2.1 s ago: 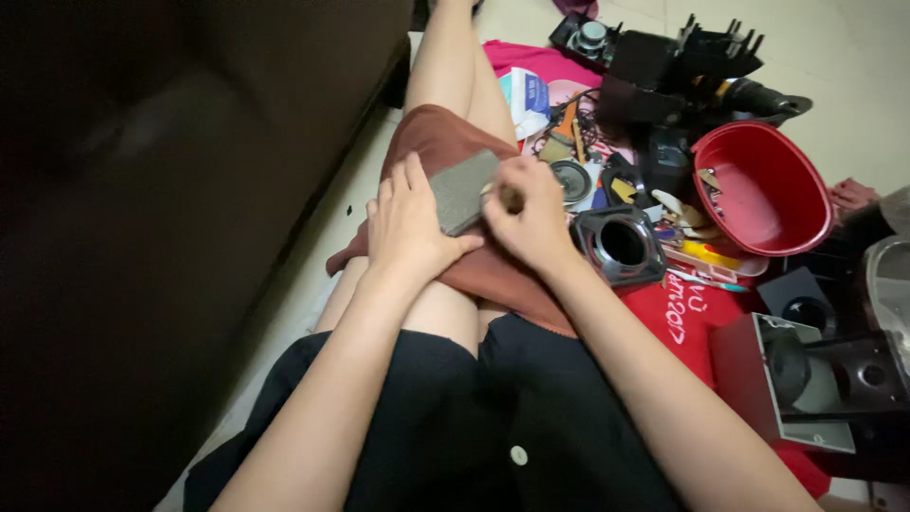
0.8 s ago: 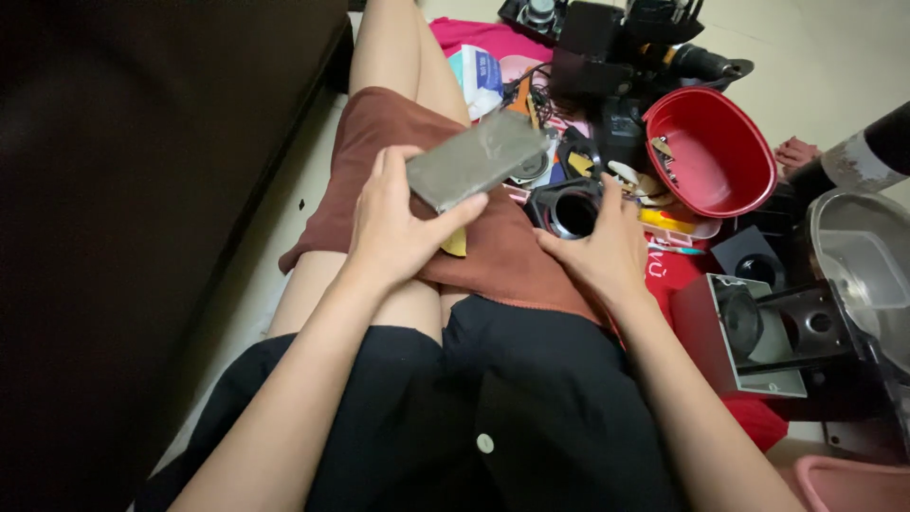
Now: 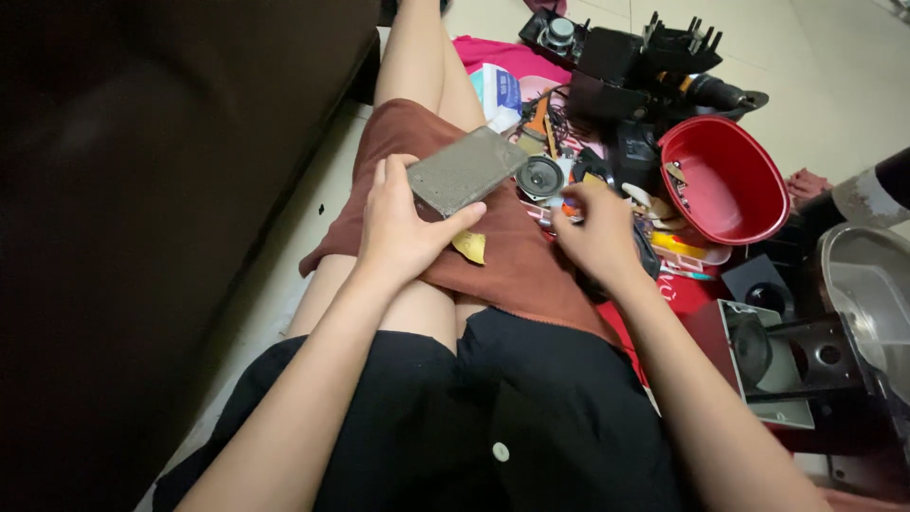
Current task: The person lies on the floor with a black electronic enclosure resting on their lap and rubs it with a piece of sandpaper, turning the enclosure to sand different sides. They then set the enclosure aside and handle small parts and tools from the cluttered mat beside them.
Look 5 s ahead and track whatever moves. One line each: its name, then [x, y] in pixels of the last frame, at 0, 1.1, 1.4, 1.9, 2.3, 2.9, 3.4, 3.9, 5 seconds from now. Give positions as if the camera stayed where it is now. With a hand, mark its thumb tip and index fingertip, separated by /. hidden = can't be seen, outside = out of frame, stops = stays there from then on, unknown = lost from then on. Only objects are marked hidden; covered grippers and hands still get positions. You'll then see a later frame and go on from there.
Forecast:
gray rectangular mesh speaker grille: [465, 171] [477, 200] [468, 209] [465, 210] [462, 213] [459, 218] [465, 206] [445, 163] [441, 119]
brown cloth: [491, 239] [499, 244] [496, 243] [504, 244] [438, 185] [443, 175] [439, 164] [474, 224] [481, 216]
black speaker enclosure with round opening: [623, 256] [590, 271] stops
left hand: [481, 213]/[421, 168] [465, 249]/[422, 190] [453, 261]/[422, 195] [445, 263]/[419, 192] [427, 257]/[424, 196] [451, 260]/[427, 191] [464, 250]/[430, 185] [400, 175]/[416, 167] [430, 136]/[411, 109]
right hand: [555, 215]/[561, 194] [577, 163]/[601, 171] [595, 220]/[604, 212] [522, 135]/[529, 142] [427, 193]/[439, 176] [481, 152]/[481, 156] [517, 134]/[510, 135] [620, 146]/[577, 133] [634, 152]/[610, 156]

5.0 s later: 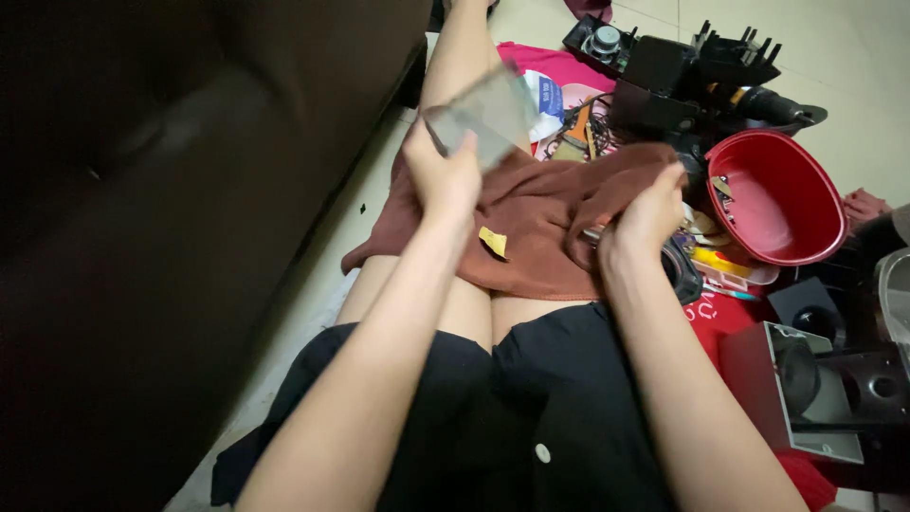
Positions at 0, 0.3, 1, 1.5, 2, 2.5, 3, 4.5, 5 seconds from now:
gray rectangular mesh speaker grille: [483, 119] [488, 170] [500, 167] [498, 167] [499, 177] [500, 178] [499, 178] [487, 157] [481, 152]
brown cloth: [519, 216] [429, 198] [427, 199] [426, 201] [424, 202] [428, 199] [427, 200] [517, 219] [466, 198]
left hand: [472, 136]/[454, 109] [503, 164]/[492, 159] [472, 149]/[492, 166] [475, 158]/[490, 168] [493, 163]/[497, 176] [489, 179]/[489, 180] [490, 180]/[490, 178] [450, 162]/[431, 141] [432, 156]/[417, 134]
right hand: [677, 157]/[649, 160] [518, 154]/[510, 132] [495, 182]/[494, 171] [491, 183]/[491, 175] [512, 175]/[516, 166] [517, 181]/[515, 162] [534, 178]/[518, 157] [626, 161]/[639, 150] [606, 177]/[662, 141]

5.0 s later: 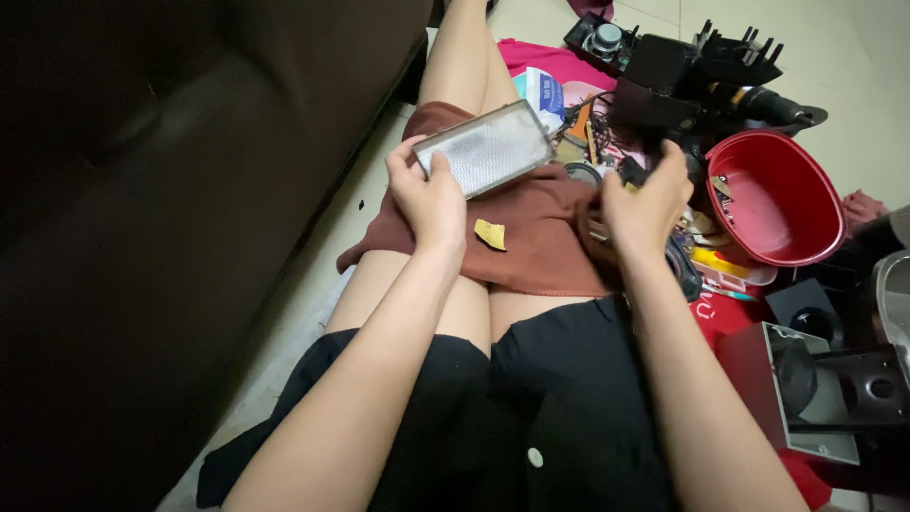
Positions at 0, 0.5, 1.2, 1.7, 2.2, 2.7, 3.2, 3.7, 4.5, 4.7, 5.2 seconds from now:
gray rectangular mesh speaker grille: [483, 151] [600, 177] [862, 386] [848, 381] [816, 389] stops
small yellow sandpaper piece: [489, 233] [489, 233] [489, 233] [489, 233] [489, 233] [485, 231] [481, 229] [477, 227] [511, 173] [509, 169] [472, 180]
black speaker enclosure with round opening: [677, 267] [677, 267] [677, 267] [677, 267] [653, 260] [631, 253] [676, 264] [670, 155] [516, 152] [521, 155] [504, 164]
left hand: [434, 154]/[419, 131] [538, 170]/[527, 138] [776, 360]/[771, 339] [758, 358]/[755, 355] [710, 251]/[722, 252] [537, 227]/[502, 192] [538, 232]/[509, 194] [480, 235]/[464, 213] [497, 162]/[493, 161] [498, 164]/[484, 125] [433, 148]/[454, 127]
right hand: [609, 177]/[665, 141] [668, 166]/[671, 160] outside/[892, 345] [885, 381]/[902, 346] [744, 269]/[749, 261] [597, 289]/[657, 221] [643, 289]/[723, 226] [634, 179]/[753, 106] [510, 182]/[514, 168] [511, 176]/[520, 171] [473, 174]/[493, 186]

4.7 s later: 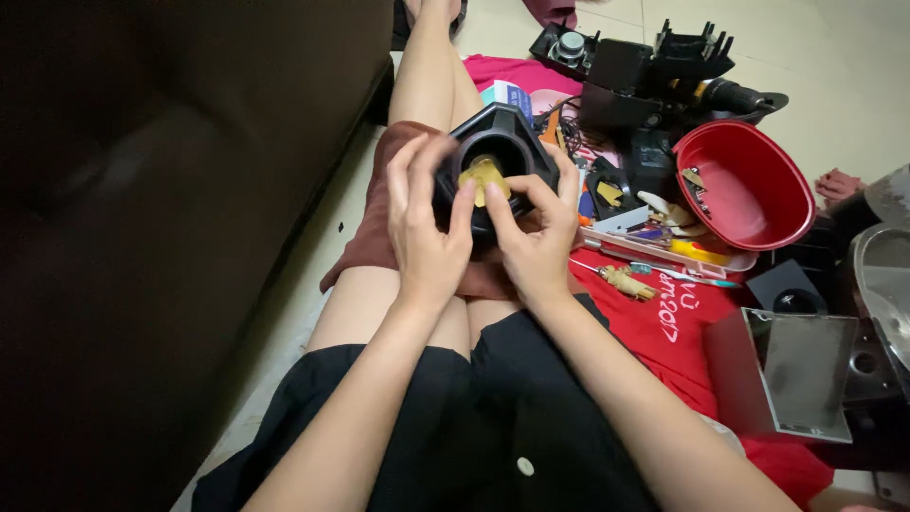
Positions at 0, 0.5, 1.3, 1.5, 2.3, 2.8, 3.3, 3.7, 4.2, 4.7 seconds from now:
small yellow sandpaper piece: [483, 182] [447, 195] [444, 176] [442, 177] [454, 173] [453, 180] [456, 176] [446, 177] [449, 186] [455, 174]
black speaker enclosure with round opening: [493, 168] [479, 177] [472, 182] stops
left hand: [473, 178]/[456, 143] [411, 168]/[430, 146] [424, 171]/[445, 154] [431, 172]/[446, 156] [429, 172]/[446, 153] [421, 175]/[448, 155] stops
right hand: [488, 188]/[496, 182] [450, 189]/[470, 200] [453, 173]/[464, 187] [450, 179]/[460, 190] [462, 178]/[471, 195] [462, 182]/[467, 194] [464, 182]/[471, 193] [457, 180]/[466, 197] [457, 189]/[470, 204] [465, 183]/[477, 209]

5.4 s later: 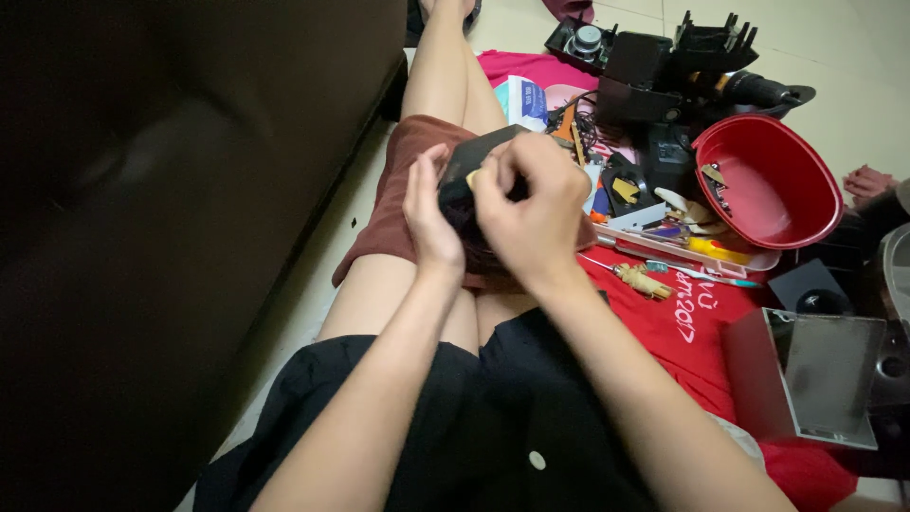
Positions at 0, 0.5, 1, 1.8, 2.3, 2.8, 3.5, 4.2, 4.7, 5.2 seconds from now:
small yellow sandpaper piece: [475, 179] [499, 181] [501, 184] [499, 179] [490, 170] [473, 164] [469, 168] [476, 168] [474, 164] [471, 171]
black speaker enclosure with round opening: [486, 192] [493, 208] [498, 207] [499, 203] [481, 201] [484, 192] stops
left hand: [424, 161]/[448, 146] [427, 145]/[447, 138] [447, 146]/[451, 148] [455, 150]/[450, 139] [441, 145]/[458, 146] stops
right hand: [497, 167]/[511, 197] [482, 171]/[530, 131] [484, 180]/[511, 147] [487, 177]/[514, 124] [477, 167]/[485, 157] [454, 200]/[465, 173] [438, 234]/[465, 176] [436, 227]/[471, 173] [435, 224]/[470, 172] [439, 230]/[467, 179]

